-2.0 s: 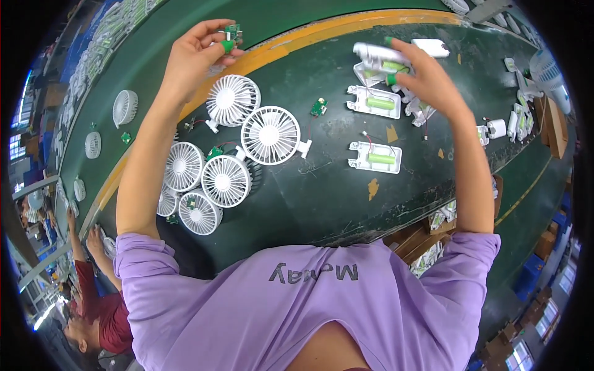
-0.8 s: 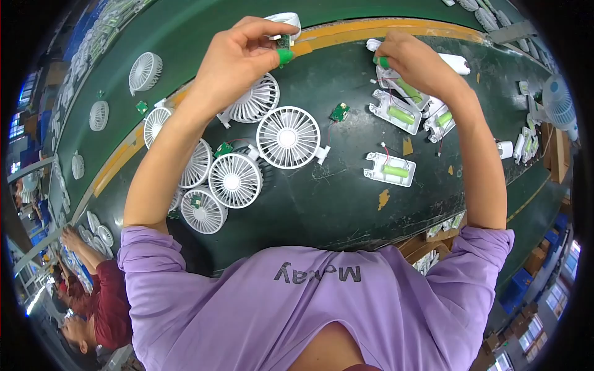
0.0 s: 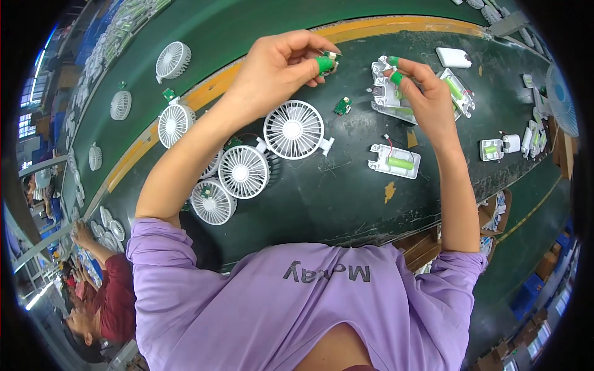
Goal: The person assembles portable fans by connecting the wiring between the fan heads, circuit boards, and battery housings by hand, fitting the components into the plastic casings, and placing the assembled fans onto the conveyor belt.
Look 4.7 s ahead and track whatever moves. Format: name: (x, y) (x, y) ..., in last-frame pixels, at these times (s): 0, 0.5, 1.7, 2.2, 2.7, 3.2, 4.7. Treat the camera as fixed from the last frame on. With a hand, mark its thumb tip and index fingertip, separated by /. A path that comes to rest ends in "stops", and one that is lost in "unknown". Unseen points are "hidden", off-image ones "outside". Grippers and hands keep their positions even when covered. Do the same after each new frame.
white battery housing with green cell: (390, 85) (376, 113) (383, 135) (377, 126) (369, 130) (367, 144) (384, 102)
white fan head with circuit board: (325, 61) (335, 69) (337, 80) (350, 91) (352, 89) (349, 90) (342, 94)
left hand: (326, 61)/(337, 53) (343, 85)/(352, 77) (355, 114)/(360, 114) (349, 113)/(355, 111) (355, 111)/(361, 107) (354, 122)/(359, 120) (351, 64)/(358, 62)
right hand: (399, 77)/(394, 63) (389, 91)/(387, 82) (393, 117)/(403, 110) (396, 115)/(396, 107) (393, 124)/(384, 106) (391, 126)/(393, 93) (392, 78)/(387, 52)

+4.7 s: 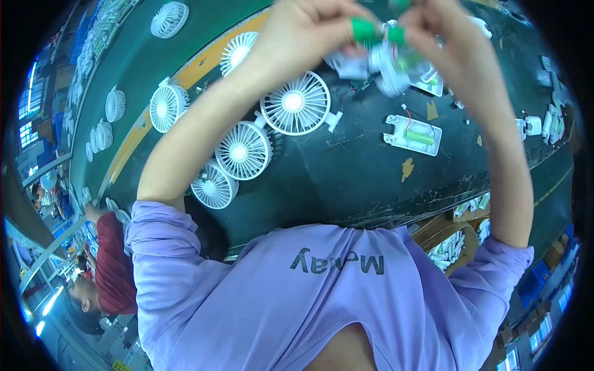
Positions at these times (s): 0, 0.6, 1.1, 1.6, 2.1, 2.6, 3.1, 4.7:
white battery housing with green cell: (408, 42) (408, 42) (396, 67) (403, 75) (400, 82) (389, 8) hidden hidden
white battery housing with green cell: (427, 82) (427, 82) (427, 82) (427, 82) (427, 82) (427, 82) (427, 82) (397, 86)
white battery housing with green cell: hidden hidden hidden hidden hidden hidden (421, 12) (396, 5)
white fan head with circuit board: hidden hidden (348, 9) (377, 39) (361, 65) (341, 23) hidden hidden
left hand: (359, 23)/(367, 22) outside (348, 15)/(355, 5) (380, 37)/(385, 31) (386, 55)/(392, 56) outside outside (379, 56)/(375, 45)
right hand: (409, 40)/(401, 10) (397, 33)/(386, 7) (409, 49)/(397, 26) (411, 46)/(405, 43) (407, 52)/(411, 56) outside outside (406, 59)/(402, 56)

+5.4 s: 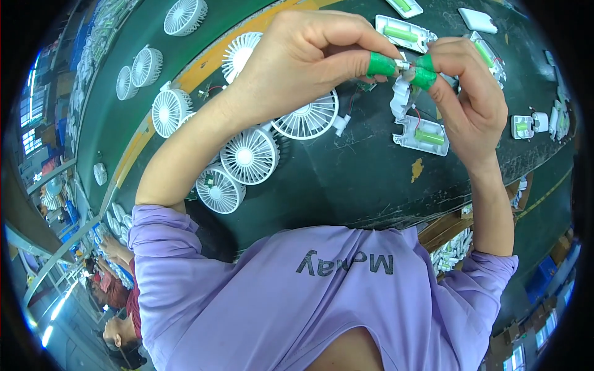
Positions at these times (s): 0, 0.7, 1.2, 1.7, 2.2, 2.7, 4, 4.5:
white battery housing with green cell: (402, 96) (398, 101) (404, 66) hidden hidden hidden hidden hidden
white battery housing with green cell: (405, 34) (405, 34) (405, 34) (405, 34) (400, 37) (372, 49) (410, 59) (422, 96)
white fan head with circuit board: (371, 60) (363, 81) (346, 60) hidden hidden hidden hidden hidden
white fan head with circuit board: hidden hidden hidden hidden hidden (320, 5) (364, 34) (369, 61)
left hand: (384, 64)/(395, 58) (383, 65)/(402, 62) (388, 23)/(393, 21) outside outside (336, 8)/outside (370, 35)/(378, 30) (381, 52)/(378, 60)
right hand: (423, 78)/(426, 66) (418, 77)/(424, 70) (429, 31)/(429, 26) outside (421, 62)/(414, 53) (387, 41)/(373, 30) (400, 44)/(402, 42) (421, 68)/(421, 58)

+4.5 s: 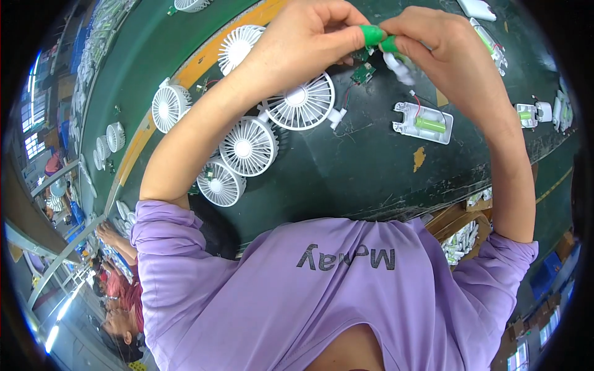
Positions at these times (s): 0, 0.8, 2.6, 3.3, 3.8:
white battery housing with green cell: (444, 23) (444, 23) (444, 23) (465, 42) (421, 33)
left hand: (371, 38)/(370, 46) (370, 33)/(374, 33) outside outside (356, 1)/outside
right hand: (410, 49)/(409, 39) (402, 43)/(400, 35) outside (455, 19)/(442, 5) (428, 28)/(420, 19)

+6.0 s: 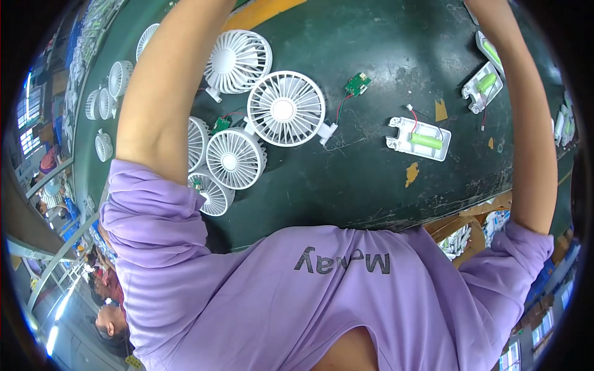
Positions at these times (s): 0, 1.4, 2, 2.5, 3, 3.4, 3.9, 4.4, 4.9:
white battery housing with green cell: (420, 139) (402, 66) (409, 72) (414, 83) (411, 6) hidden hidden hidden hidden
white battery housing: (487, 14) (487, 14) (487, 14) (487, 14) (479, 12) (474, 11) (413, 26) (408, 44) (400, 70)
white fan head with circuit board: hidden outside (371, 15) (352, 38) (341, 16) hidden hidden hidden hidden
white fan head with circuit board: hidden hidden hidden hidden hidden hidden hidden outside (368, 23)
left hand: outside (373, 29)/(383, 5) (371, 15)/(384, 5) (387, 29)/(399, 29) outside outside outside outside (368, 26)/(377, 18)
right hand: outside (407, 25)/(396, 18) (415, 29)/(405, 24) (425, 44)/(420, 39) outside (489, 13)/(494, 22) (414, 50)/(407, 24) (407, 30)/(401, 13) (414, 46)/(402, 30)

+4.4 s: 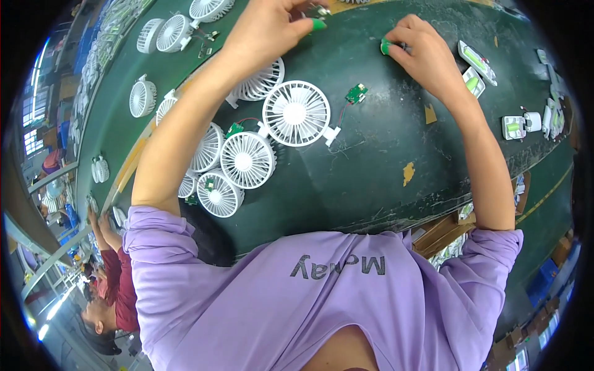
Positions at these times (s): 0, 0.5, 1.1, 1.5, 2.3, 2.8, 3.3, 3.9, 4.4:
white battery housing: (397, 57) (390, 78) (396, 73) (395, 79) (412, 86) (389, 74) hidden hidden hidden
white fan head with circuit board: (317, 11) (364, 41) (366, 47) (357, 49) (348, 38) (341, 67) hidden hidden hidden
white fan head with circuit board: hidden hidden hidden hidden hidden hidden hidden outside (224, 5)
left hand: (316, 20)/(324, 10) (363, 44)/(370, 36) (377, 47)/(381, 45) (373, 52)/(383, 53) (373, 65)/(384, 66) (381, 47)/(385, 49) outside (264, 1)/outside (250, 35)/(261, 29)
right hand: (397, 47)/(392, 32) (401, 58)/(391, 46) (407, 59)/(400, 42) (409, 67)/(404, 40) (415, 76)/(421, 48) (394, 42)/(388, 31) unknown

